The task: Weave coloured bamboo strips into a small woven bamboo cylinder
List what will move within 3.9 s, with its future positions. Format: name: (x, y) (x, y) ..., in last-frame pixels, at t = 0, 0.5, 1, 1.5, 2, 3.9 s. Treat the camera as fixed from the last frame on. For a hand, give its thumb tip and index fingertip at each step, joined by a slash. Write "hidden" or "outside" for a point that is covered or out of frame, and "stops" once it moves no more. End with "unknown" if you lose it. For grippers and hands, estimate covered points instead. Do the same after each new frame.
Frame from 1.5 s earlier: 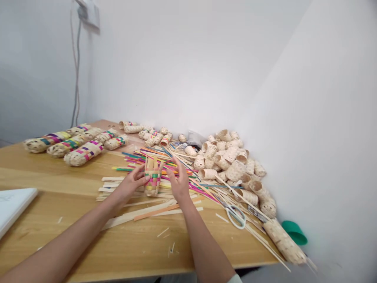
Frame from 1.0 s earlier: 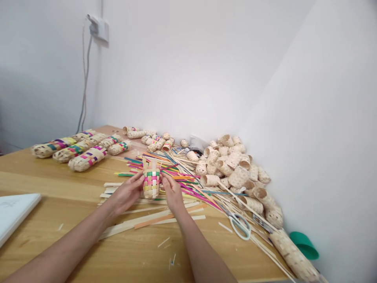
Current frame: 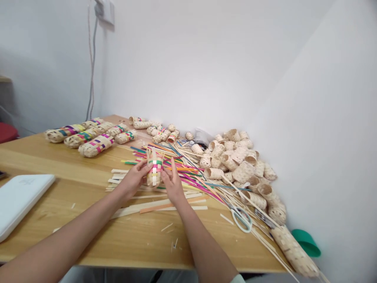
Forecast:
partly woven bamboo cylinder with coloured bands: (155, 168) (147, 164) (151, 166) (152, 166) (158, 176) (148, 163)
left hand: (156, 165)/(155, 160) (143, 160)/(149, 159) (147, 161)/(153, 160) (152, 163)/(150, 160) (164, 177)/(161, 163) (151, 162)/(146, 156)
right hand: (162, 172)/(169, 157) (160, 173)/(156, 168) (157, 176)/(158, 164) (157, 177)/(157, 164) (169, 168)/(168, 166) (249, 189)/(250, 189)

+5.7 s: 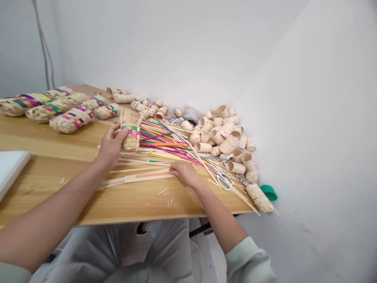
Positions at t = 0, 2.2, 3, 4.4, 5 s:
partly woven bamboo cylinder with coloured bands: (130, 132) (125, 129) (156, 146) (158, 151) (158, 151)
pale orange bamboo strip: (150, 177) (177, 141) hidden hidden hidden
left hand: (131, 128)/(125, 125) (121, 124)/(129, 121) (161, 151)/(158, 139) (162, 155)/(163, 140) (163, 155)/(163, 141)
right hand: (172, 172)/(170, 172) (192, 147)/(188, 146) (162, 158)/(162, 145) (173, 151)/(169, 149) (171, 153)/(165, 152)

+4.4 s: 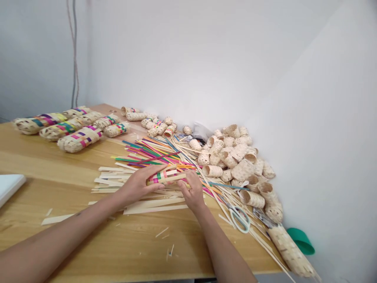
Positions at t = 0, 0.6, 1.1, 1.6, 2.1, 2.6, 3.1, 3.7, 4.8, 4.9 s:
partly woven bamboo cylinder with coloured bands: (162, 178) (162, 178) (167, 177) (173, 171) (170, 165) (169, 165) (174, 168) (175, 168) (171, 168) (170, 168)
left hand: (166, 184)/(169, 165) (166, 184)/(168, 166) (166, 184)/(169, 168) (164, 180)/(164, 163) (164, 177)/(161, 161) (166, 178)/(162, 163) (164, 179)/(169, 168) (163, 177)/(166, 166) (156, 168)/(153, 171) (154, 166)/(152, 169)
right hand: (179, 181)/(175, 177) (176, 183)/(170, 180) (183, 177)/(182, 183) (190, 174)/(185, 176) (186, 173)/(187, 159) (171, 166)/(167, 163) (183, 164)/(166, 168) (179, 167)/(173, 168) (168, 172)/(173, 168) (171, 171)/(172, 168)

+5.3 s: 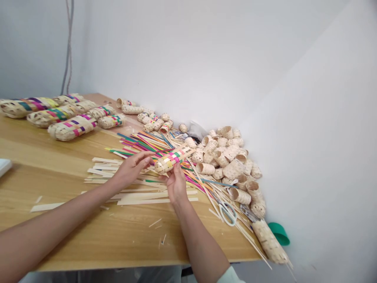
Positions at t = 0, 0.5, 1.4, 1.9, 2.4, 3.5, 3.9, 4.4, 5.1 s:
left hand: (152, 158)/(155, 156) (161, 171)/(160, 162) (160, 173)/(161, 163) (159, 170)/(161, 167) (159, 170)/(161, 170) (161, 177)/(158, 170) (160, 177)/(156, 174) (163, 175)/(162, 164) (162, 169)/(161, 165)

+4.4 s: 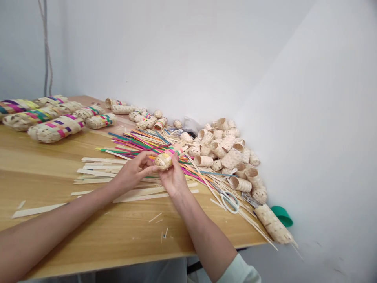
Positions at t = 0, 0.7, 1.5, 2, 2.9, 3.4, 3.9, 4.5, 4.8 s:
partly woven bamboo cylinder with coloured bands: (167, 159) (169, 152) (166, 156) (166, 155) (148, 154) (147, 151) (146, 152) (152, 157) (149, 159)
left hand: (159, 167)/(157, 158) (156, 161)/(157, 159) (157, 169)/(156, 165) (157, 171)/(157, 158) (149, 151)/(150, 150) (143, 148)/(146, 146) (146, 150)/(148, 146) (156, 162)/(152, 147) (151, 156)/(150, 148)
right hand: (173, 151)/(167, 153) (174, 150)/(168, 152) (170, 151)/(164, 153) (171, 150)/(161, 153) (151, 162)/(156, 149) (146, 165)/(152, 151) (140, 173)/(155, 150) (155, 160)/(153, 154) (152, 163)/(153, 154)

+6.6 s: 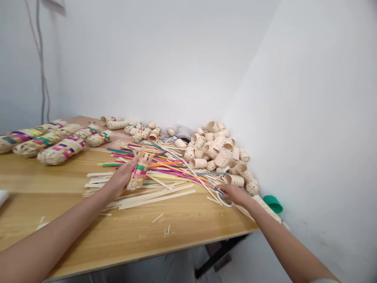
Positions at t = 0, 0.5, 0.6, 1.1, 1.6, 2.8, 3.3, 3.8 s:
partly woven bamboo cylinder with coloured bands: (140, 172) (139, 176) (139, 175) (137, 174) (139, 178) (139, 182) (141, 167) (141, 168)
white-handled scissors: (222, 196) (232, 182) (234, 178) (207, 177) (169, 176) (167, 179) (173, 175) (170, 176)
left hand: (142, 156)/(148, 161) (146, 161)/(146, 160) (147, 161)/(145, 161) (140, 160)/(147, 162) (144, 162)/(152, 167) (145, 165)/(152, 170) (149, 164)/(146, 154) (151, 168)/(146, 155)

